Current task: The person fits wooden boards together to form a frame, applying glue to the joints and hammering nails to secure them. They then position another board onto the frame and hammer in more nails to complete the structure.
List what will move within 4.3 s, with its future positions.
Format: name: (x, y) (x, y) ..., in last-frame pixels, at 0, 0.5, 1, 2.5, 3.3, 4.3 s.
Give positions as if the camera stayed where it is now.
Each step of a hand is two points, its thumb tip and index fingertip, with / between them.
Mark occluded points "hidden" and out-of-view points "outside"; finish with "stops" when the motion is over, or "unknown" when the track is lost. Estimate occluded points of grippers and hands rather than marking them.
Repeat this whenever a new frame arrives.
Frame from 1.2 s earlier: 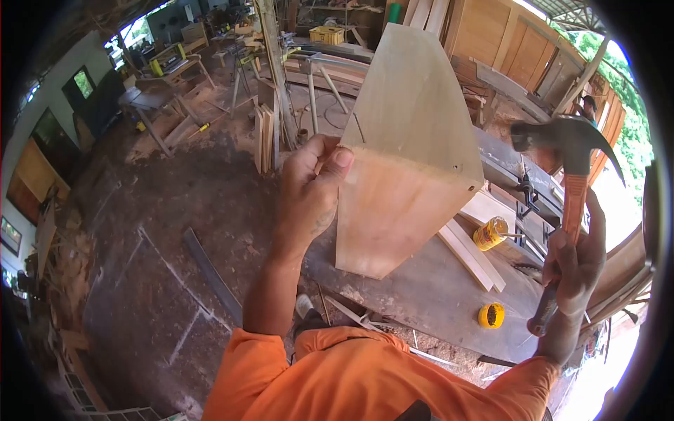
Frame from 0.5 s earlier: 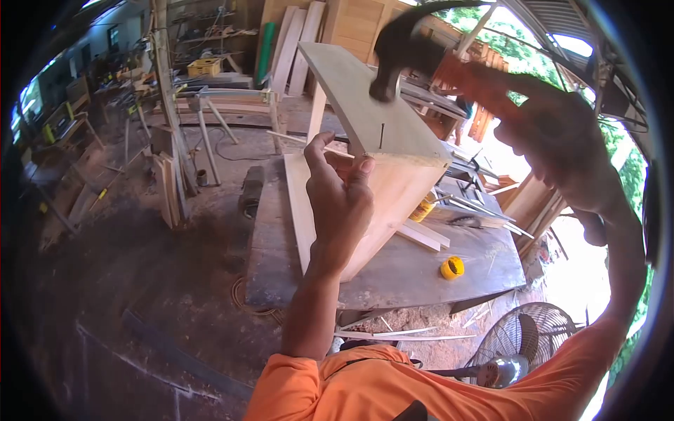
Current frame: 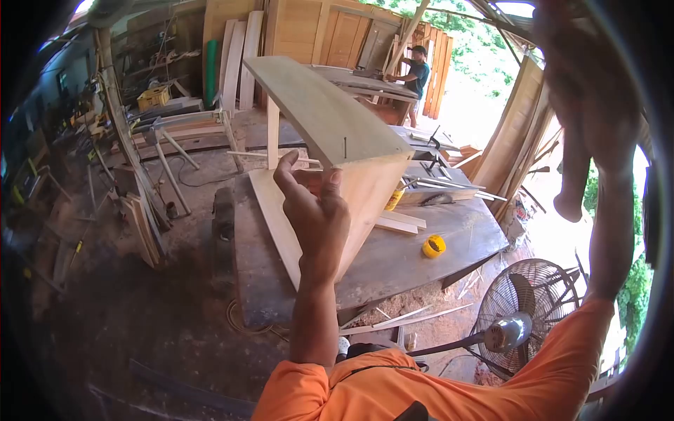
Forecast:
claw hammer with orange and black handle: (577, 116) (542, 149) (428, 119) (584, 170) (575, 173) (456, 165)
wooden board frame: (326, 163) (320, 169) (323, 169) (324, 180) (335, 173) (339, 175)
left hand: (336, 173)/(299, 156) (334, 175)/(298, 157) (340, 178)/(303, 159) (350, 179)/(311, 163) stops
right hand: (527, 63)/(513, 41) (483, 109)/(476, 91) (448, 149)/(422, 102) (511, 145)/(507, 104) (532, 61)/(524, 23) (451, 185)/(440, 144)

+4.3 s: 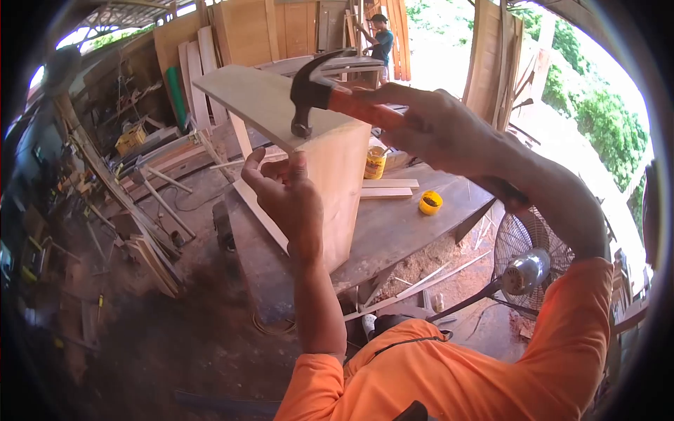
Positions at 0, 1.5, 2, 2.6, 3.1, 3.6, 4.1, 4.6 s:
claw hammer with orange and black handle: (369, 111) (396, 224) stops
wooden board frame: (290, 158) (278, 185) (242, 267) (234, 221) (194, 218) (206, 185) (206, 194) (252, 165)
left hand: (298, 157)/(266, 153) (229, 171)/(246, 170) (138, 389)/(96, 299) (261, 347)/(224, 383) outside (219, 314)/(228, 315) (114, 272)/(67, 254) (86, 219)/(78, 196)
right hand: (390, 133)/(367, 97) (339, 276)/(324, 258) (319, 173)/(313, 164) (246, 111)/(232, 130) (242, 101)/(234, 97) (192, 93)/(196, 75) (192, 136)/(182, 115) (225, 113)/(223, 92)

